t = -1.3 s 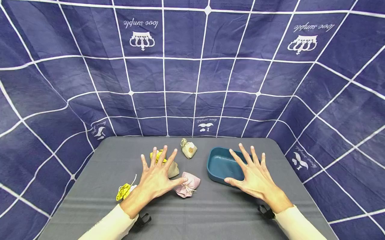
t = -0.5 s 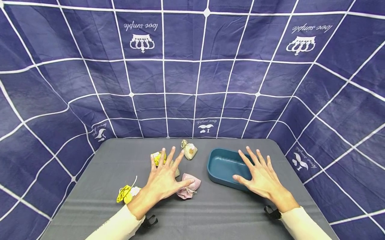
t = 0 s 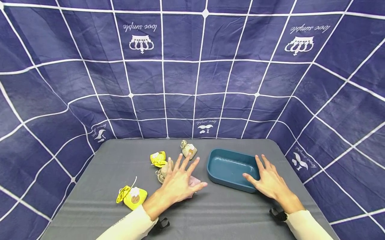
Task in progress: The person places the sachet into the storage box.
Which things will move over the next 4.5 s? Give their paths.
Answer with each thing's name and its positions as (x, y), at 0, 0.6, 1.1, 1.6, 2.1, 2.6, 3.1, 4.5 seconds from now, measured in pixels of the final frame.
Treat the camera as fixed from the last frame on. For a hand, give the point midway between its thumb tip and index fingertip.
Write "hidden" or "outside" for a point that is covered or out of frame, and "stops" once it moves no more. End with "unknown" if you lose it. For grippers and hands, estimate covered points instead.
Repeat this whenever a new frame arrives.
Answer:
teal storage box: (233, 171) (233, 170) (230, 169) (222, 167) (216, 166) stops
left hand: (201, 173) (207, 179) (202, 179) (195, 180) (190, 181) (187, 182) (172, 183) (133, 204)
right hand: (249, 167) (251, 171) (247, 173) (240, 169) (233, 166) stops

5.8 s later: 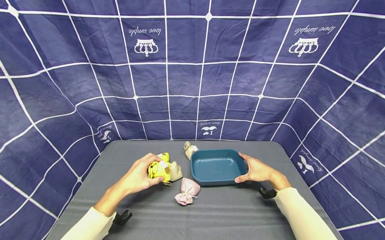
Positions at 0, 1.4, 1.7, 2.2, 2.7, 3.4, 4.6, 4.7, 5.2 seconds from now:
yellow sachet: (159, 171) (199, 154) (199, 156) (199, 158) (198, 162) stops
left hand: (160, 174) (198, 155) (198, 156) (198, 159) (197, 161) (192, 166) (187, 189) (187, 190) (192, 195)

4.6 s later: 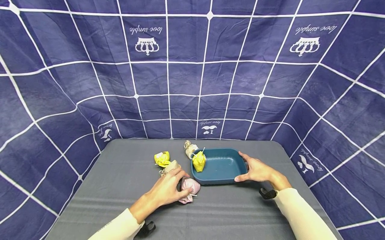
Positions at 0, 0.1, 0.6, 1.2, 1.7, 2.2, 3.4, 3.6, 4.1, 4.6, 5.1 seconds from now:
pink sachet: (190, 189) (190, 189) (192, 189) (191, 191) (192, 191) (193, 190) (204, 168) (208, 162) (212, 151) (214, 151) (216, 154)
left hand: (187, 187) (188, 189) (193, 193) (190, 196) (189, 194) (192, 193) (201, 169) (205, 162) (210, 149) (211, 150) (214, 153)

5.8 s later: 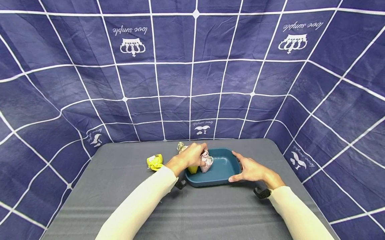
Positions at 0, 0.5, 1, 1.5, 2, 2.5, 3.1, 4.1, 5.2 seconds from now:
beige sachet: (165, 176) (165, 176) (165, 176) (165, 176) (165, 176) (165, 176) (165, 175) (169, 173) (170, 165)
left hand: (204, 160) (203, 159) (202, 160) (200, 158) (188, 159) (175, 165) (165, 176) (169, 175) (170, 166)

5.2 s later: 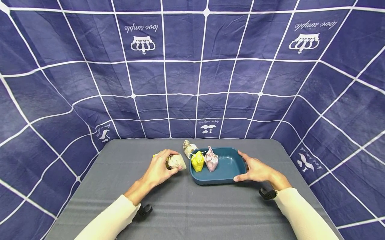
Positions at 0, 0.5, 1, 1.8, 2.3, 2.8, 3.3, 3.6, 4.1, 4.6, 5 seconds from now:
beige sachet: (176, 162) (182, 157) (194, 152) (218, 145) (225, 145) (225, 149) (226, 153) (225, 155) (230, 162) (232, 162) (229, 162)
left hand: (176, 163) (181, 158) (193, 153) (218, 145) (226, 144) (225, 149) (226, 153) (225, 154) (224, 158) (231, 161) (230, 162)

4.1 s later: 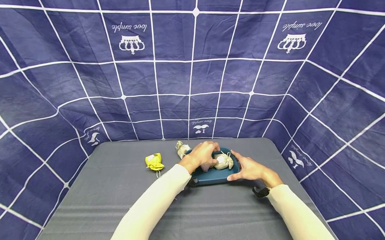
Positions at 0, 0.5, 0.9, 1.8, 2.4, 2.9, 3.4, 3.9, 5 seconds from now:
left hand: (217, 158) (224, 161) (223, 162) (214, 162) (212, 152) (188, 147) (167, 154) (157, 166) (157, 167)

